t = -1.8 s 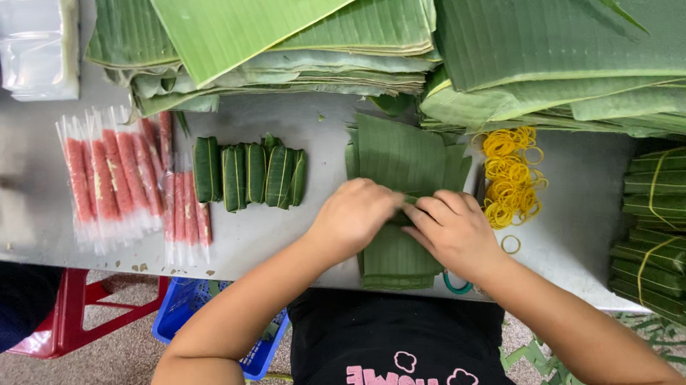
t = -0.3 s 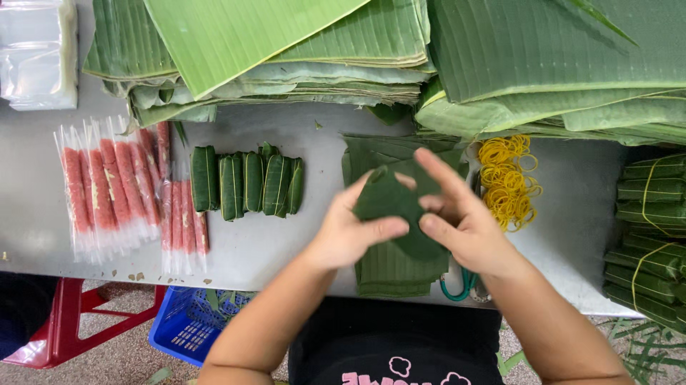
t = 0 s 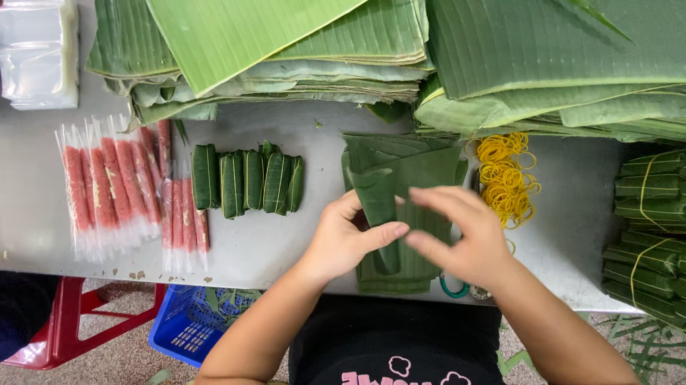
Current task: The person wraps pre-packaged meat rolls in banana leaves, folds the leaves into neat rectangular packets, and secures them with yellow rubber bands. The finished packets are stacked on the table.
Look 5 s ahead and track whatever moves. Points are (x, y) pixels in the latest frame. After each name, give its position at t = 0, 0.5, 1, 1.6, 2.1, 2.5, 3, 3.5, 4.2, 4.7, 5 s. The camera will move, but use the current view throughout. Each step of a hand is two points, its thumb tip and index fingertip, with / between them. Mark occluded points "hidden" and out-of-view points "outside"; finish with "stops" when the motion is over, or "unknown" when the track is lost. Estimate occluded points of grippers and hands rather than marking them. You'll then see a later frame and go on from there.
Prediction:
rolled banana leaf packet: (379, 219) (414, 255) (422, 273) (426, 267) (438, 278) (423, 264) (396, 234) (351, 214) (352, 262) (351, 261) (279, 234)
yellow rubber band: hidden hidden hidden hidden hidden hidden (419, 192) (357, 222) (386, 218) (376, 262) hidden
left hand: (398, 231)/(396, 202) (400, 304)/(401, 197) (406, 277)/(425, 247) (409, 311)/(417, 226) (432, 302)/(431, 239) (418, 305)/(414, 229) (381, 279)/(408, 195) (370, 255)/(341, 171) (393, 286)/(342, 240) (361, 311)/(348, 208) (293, 281)/(278, 195)
right hand: (404, 240)/(403, 193) (416, 289)/(412, 225) (416, 278)/(405, 256) (440, 242)/(433, 227) (443, 248)/(428, 237) (537, 158)/(543, 149) (430, 225)/(430, 211) (392, 272)/(395, 273) (381, 242)/(365, 197) (382, 225)/(359, 219) (339, 201)/(333, 207)

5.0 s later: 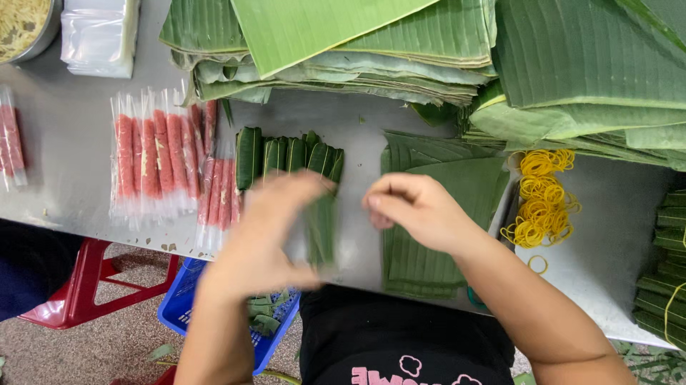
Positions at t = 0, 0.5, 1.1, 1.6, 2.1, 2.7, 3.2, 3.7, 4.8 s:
rolled banana leaf packet: (319, 227) (324, 165) hidden hidden hidden hidden hidden hidden hidden
bunch of wrapped banana leaf packets: (289, 160) (293, 163) (341, 211) (340, 219) (325, 260) (278, 307) (276, 308) (280, 303) (283, 277)
left hand: (327, 275)/(323, 188) (300, 156)/(242, 118) (362, 281)/(288, 177) (371, 276)/(294, 185) (341, 273)/(321, 209) (319, 316)/(249, 291) (316, 320)/(245, 291) (316, 312)/(224, 296) (317, 307)/(268, 279)
right hand: (376, 201)/(369, 207) (316, 158)/(322, 130) (369, 270)/(346, 153) (365, 271)/(352, 173) (358, 288)/(314, 206) (344, 289)/(321, 263) (587, 206)/(591, 202) (257, 262)/(251, 255) (248, 360)/(263, 333)

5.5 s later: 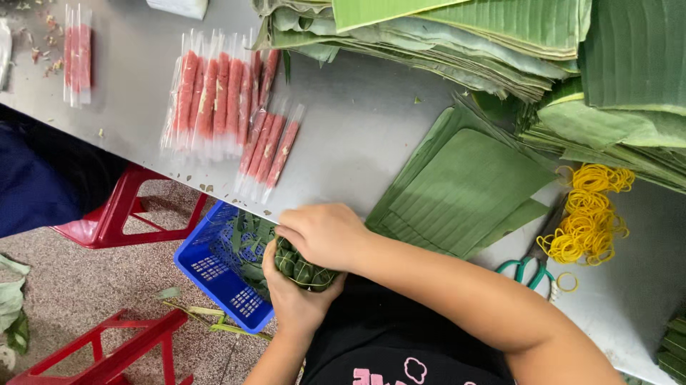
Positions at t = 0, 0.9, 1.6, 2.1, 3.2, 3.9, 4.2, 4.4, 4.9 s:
bunch of wrapped banana leaf packets: (305, 263) (362, 156) (372, 143) (369, 144) outside outside stops
yellow rubber band: (307, 283) hidden hidden hidden hidden outside stops
stack of cut banana leaf sheets: (459, 187) (459, 187) (459, 187) (459, 187) (459, 187) (479, 223) (480, 226) (495, 245) (425, 200)
left hand: (343, 274)/(270, 243) (371, 210)/(314, 164) (332, 184)/(331, 167) (361, 196)/(344, 108) (427, 283)/(444, 232) (418, 239)/(405, 184) (431, 238)/(437, 206) (411, 260)/(415, 224) (397, 211)/(400, 200)
right hand: (282, 234)/(292, 234) (403, 136)/(383, 118) (394, 162)/(406, 143) (359, 208)/(382, 113) (685, 259)/outside (492, 284)/(507, 253) (475, 274)/(501, 240) (477, 287)/(532, 215) (485, 166)/(519, 122)

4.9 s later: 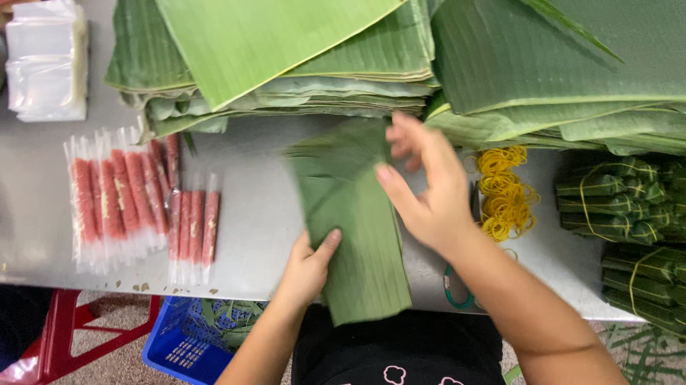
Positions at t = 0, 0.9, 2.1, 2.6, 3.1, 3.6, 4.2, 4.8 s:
stack of cut banana leaf sheets: (354, 219) (361, 210) (383, 212) stops
large bright green banana leaf: (257, 37) outside (259, 182) (170, 171) outside outside (4, 188) (16, 145)
thin banana leaf edge strip: hidden hidden (432, 215) (419, 226) (501, 91) (187, 321) hidden hidden
large pale ribbed banana leaf: hidden (279, 28) (279, 28) (279, 28) (279, 28) (279, 28) (246, 5) outside
dark green cut banana leaf sheet: hidden (361, 228) hidden (375, 223) stops
left hand: (339, 234)/(341, 222) (346, 242)/(304, 200) (263, 227)/(267, 195) (231, 213)/(227, 199) outside outside (82, 245)/(52, 229) (102, 188)/(84, 163)
right hand: (390, 175)/(403, 130) (527, 56)/(516, 47) (337, 270)/(332, 257) (349, 253)/(351, 249) (550, 136)/(524, 150) (271, 231)/(278, 206) outside (306, 4)/outside

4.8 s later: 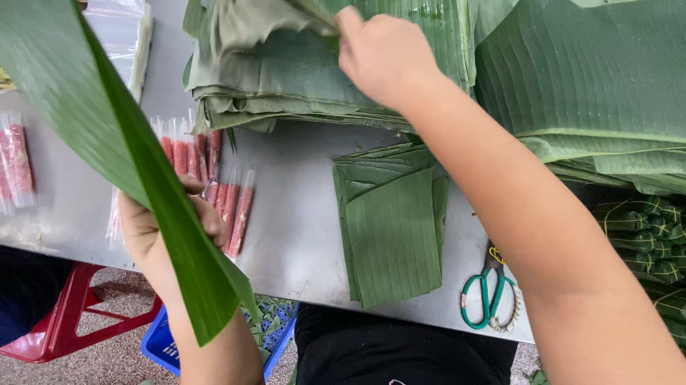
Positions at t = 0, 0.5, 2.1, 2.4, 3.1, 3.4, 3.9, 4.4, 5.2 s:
large bright green banana leaf: (107, 139) (193, 105) (591, 162) stops
large pale ribbed banana leaf: (279, 21) hidden (227, 89) (340, 90) (377, 119) (362, 117) (368, 106) (376, 115) (369, 134)
left hand: (171, 182)/(158, 159) (244, 171)/(203, 149) (243, 105)/(212, 78) (259, 128)/(219, 104) (300, 114)/(266, 99) (293, 108)/(262, 87) (300, 93)/(293, 89) (313, 234)/(313, 221) (416, 270)/(417, 265)
right hand: (345, 44)/(354, 31) (335, 204)/(323, 146) (480, 36)/(420, 59) (438, 59)/(428, 64) (320, 132)/(343, 78) (307, 127)/(330, 74) (302, 115)/(327, 58) (323, 109)/(338, 65) (422, 273)/(429, 244)

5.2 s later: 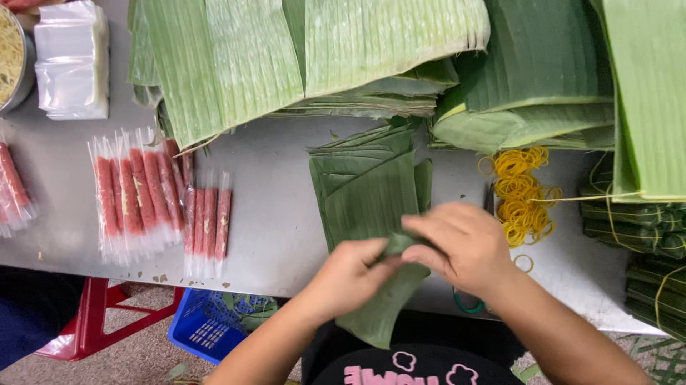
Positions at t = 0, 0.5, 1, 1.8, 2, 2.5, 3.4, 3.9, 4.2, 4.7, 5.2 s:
small pale banana leaf piece: (386, 289) (401, 227) (372, 219) (370, 225) (363, 222) (365, 215) (362, 235) (379, 236) hidden hidden hidden
pink meat roll in plastic sleeve: (223, 224) (223, 224) (337, 251) (370, 253) (373, 252) hidden hidden hidden hidden hidden hidden
left hand: (399, 263)/(403, 255) (281, 223)/(271, 211) (341, 261)/(337, 238) (373, 287)/(365, 261) (362, 265)/(361, 245) (365, 247)/(358, 232) (378, 300)/(379, 271) (364, 250)/(365, 239) (363, 244)/(364, 234) (372, 250)/(366, 233) (365, 222)/(360, 209)
right hand: (405, 268)/(413, 230) (422, 254)/(414, 232) (384, 293)/(373, 244) (396, 287)/(388, 256) (385, 266)/(379, 251) (385, 247)/(379, 229) (380, 244)/(371, 221) (394, 245)/(392, 233) (386, 253)/(387, 229) (384, 248)/(380, 226) (385, 223)/(376, 201)

